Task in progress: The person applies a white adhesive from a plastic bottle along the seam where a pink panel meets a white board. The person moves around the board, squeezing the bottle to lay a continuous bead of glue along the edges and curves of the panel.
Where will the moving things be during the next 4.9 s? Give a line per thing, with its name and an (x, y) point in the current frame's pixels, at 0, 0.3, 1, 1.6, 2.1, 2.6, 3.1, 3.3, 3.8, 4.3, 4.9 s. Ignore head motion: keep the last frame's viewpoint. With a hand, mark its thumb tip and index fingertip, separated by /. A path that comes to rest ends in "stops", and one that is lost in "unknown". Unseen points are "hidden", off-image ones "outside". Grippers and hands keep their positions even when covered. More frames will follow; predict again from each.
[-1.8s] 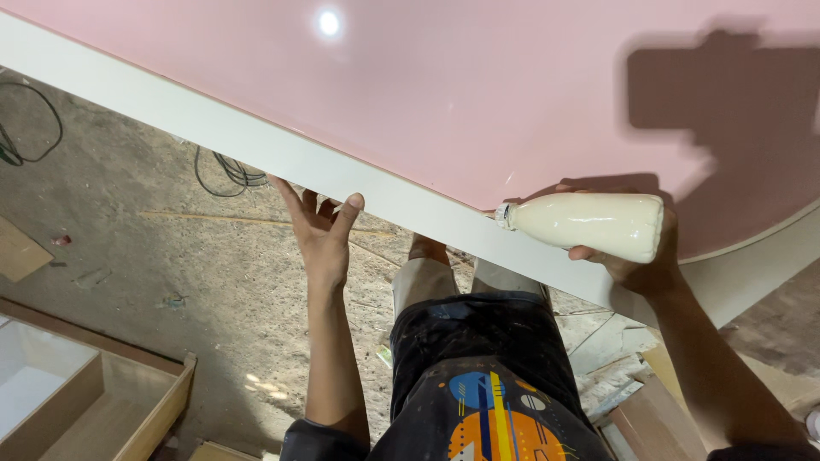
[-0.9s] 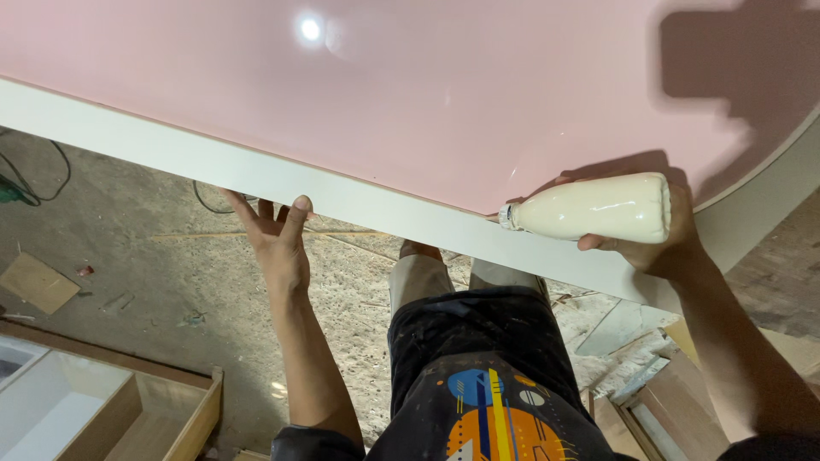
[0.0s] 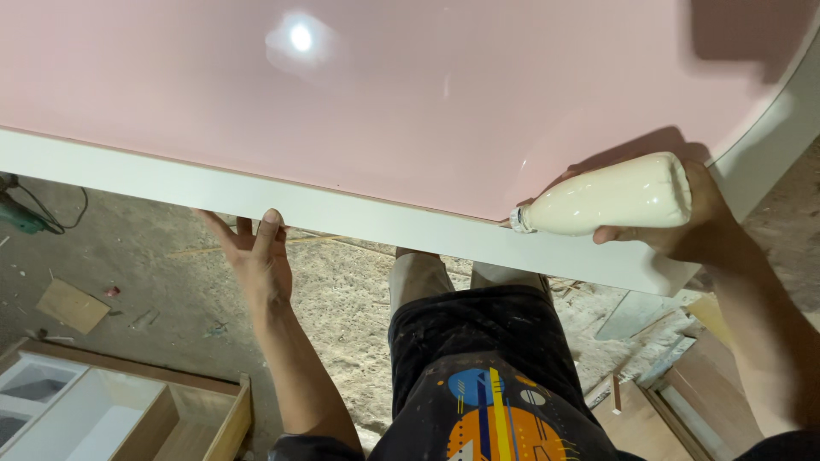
plastic bottle of white glue: (607, 199) (625, 207) (634, 215) (585, 211) (550, 213) (525, 204) (499, 196) (494, 189) (473, 185) (758, 71) hidden
left hand: (275, 213)/(196, 211) (274, 214)/(197, 212) (271, 214)/(196, 212) (274, 214)/(199, 212) (275, 213)/(199, 212) (275, 213)/(199, 212) (278, 214)/(195, 212) (279, 215)/(197, 213) (277, 218)/(200, 214) (279, 214)/(202, 211) (299, 285)/(313, 287)
right hand: (603, 244)/(602, 181) (614, 254)/(607, 190) (623, 269)/(616, 200) (579, 265)/(583, 180) (557, 257)/(534, 183) (511, 253)/(505, 173) (484, 244)/(485, 165) (483, 237)/(492, 162) (453, 236)/(463, 165) outside unknown

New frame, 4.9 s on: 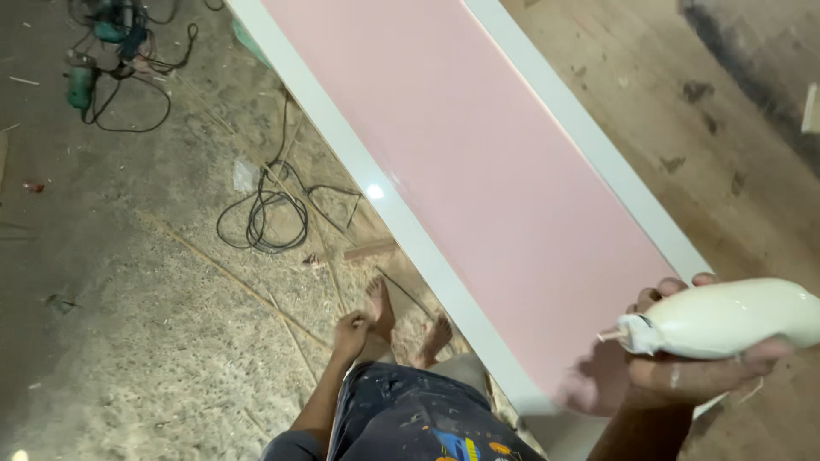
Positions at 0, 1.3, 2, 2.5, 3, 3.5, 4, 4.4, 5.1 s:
plastic bottle of white glue: (730, 319) outside outside outside outside outside outside outside outside
left hand: (373, 315)/(375, 324) (191, 117)/(196, 123) outside outside outside outside outside outside outside
right hand: (787, 349)/(703, 279) outside outside outside outside outside outside outside outside

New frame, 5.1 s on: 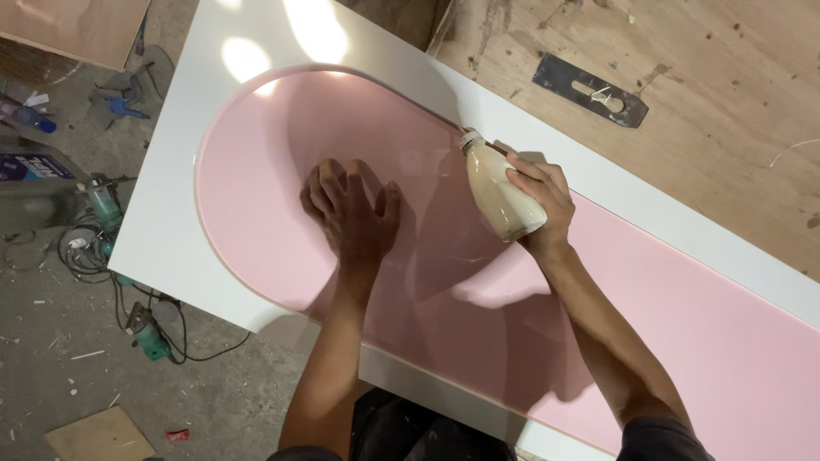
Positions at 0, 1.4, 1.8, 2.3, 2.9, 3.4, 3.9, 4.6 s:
plastic bottle of white glue: (502, 190) (620, 252) (648, 270) (685, 291) (725, 312) (760, 331) (799, 351) outside
left hand: (389, 186)/(353, 164) (397, 186)/(368, 167) (406, 188)/(378, 170) (416, 192)/(387, 180) (447, 217)/(431, 207) (581, 259)/(569, 234) (594, 261)/(579, 239) (622, 277)/(608, 257)
right hand: (486, 195)/(505, 169) (621, 256)/(625, 237) (638, 270)/(656, 254) (672, 300)/(699, 279) (722, 312)/(743, 300) (752, 335)/(772, 317) (789, 353)/(808, 336) outside

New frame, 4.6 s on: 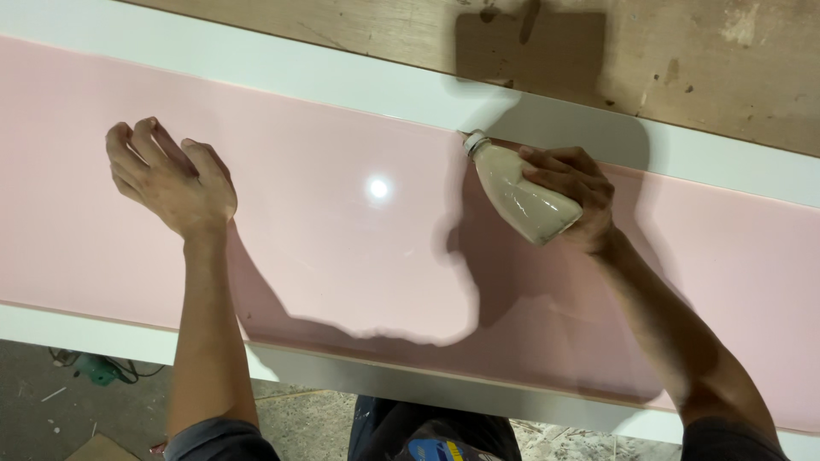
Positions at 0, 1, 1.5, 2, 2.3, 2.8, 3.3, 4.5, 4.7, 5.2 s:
plastic bottle of white glue: (523, 192) (612, 221) (659, 224) (715, 235) (751, 244) (818, 254) outside outside outside outside
left hand: (187, 148)/(160, 128) (381, 197)/(362, 167) (602, 289)/(595, 246) (626, 336)/(614, 269) (668, 345)/(660, 276) (677, 335)/(685, 284) (699, 358)/(696, 280) (726, 361)/(737, 298) (733, 366)/(742, 297) (736, 376)/(741, 298)
right hand: (526, 182)/(528, 168) (604, 218)/(616, 200) (649, 222)/(666, 202) (704, 239)/(724, 218) (747, 245)/(763, 224) (809, 258)/outside outside outside outside outside

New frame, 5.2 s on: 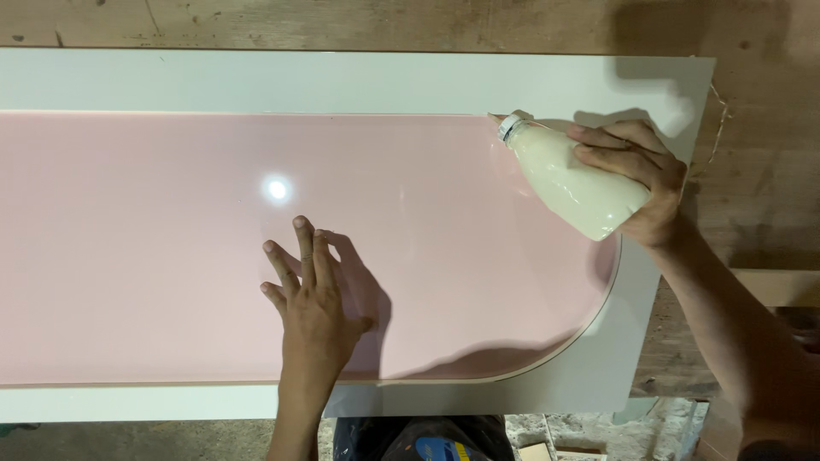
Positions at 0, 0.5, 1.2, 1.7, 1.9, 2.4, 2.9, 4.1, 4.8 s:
plastic bottle of white glue: (577, 181) (618, 186) (636, 222) (641, 248) (640, 260) (634, 288) (627, 317) (601, 381) outside
left hand: (371, 326)/(316, 235) (375, 325)/(315, 234) (374, 326)/(318, 236) (372, 326)/(314, 232) (372, 329)/(314, 231) (357, 311)/(315, 232) (364, 315)/(315, 231) (372, 270)/(353, 249) (380, 327)/(316, 227)
right hand: (568, 174)/(581, 150) (606, 178)/(630, 156) (604, 232)/(662, 200) (603, 251)/(666, 231) (605, 255)/(663, 243) (596, 281)/(661, 274) (597, 300)/(653, 303) (572, 360)/(626, 383) outside/(667, 423)

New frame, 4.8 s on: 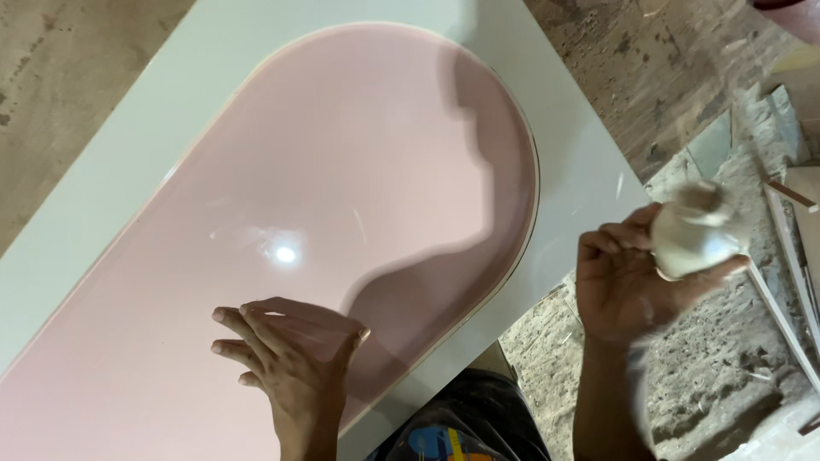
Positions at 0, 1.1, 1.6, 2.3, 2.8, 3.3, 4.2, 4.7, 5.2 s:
plastic bottle of white glue: (697, 234) (263, 251) (249, 189) (240, 196) (262, 159) (309, 125) (381, 62) (425, 53) (453, 75)
left hand: (369, 332)/(238, 312) (378, 316)/(258, 293) (377, 321)/(256, 299) (376, 322)/(258, 300) (358, 327)/(259, 302) (379, 330)/(255, 311) (374, 336)/(253, 316) stops
right hand: (729, 268)/(661, 200) (282, 250)/(242, 231) (272, 207)/(234, 164) (234, 180)/(214, 175) (244, 125)/(235, 134) (294, 91)/(286, 95) (378, 32)/(357, 23) (420, 26)/(406, 15) (459, 59)/(449, 39)

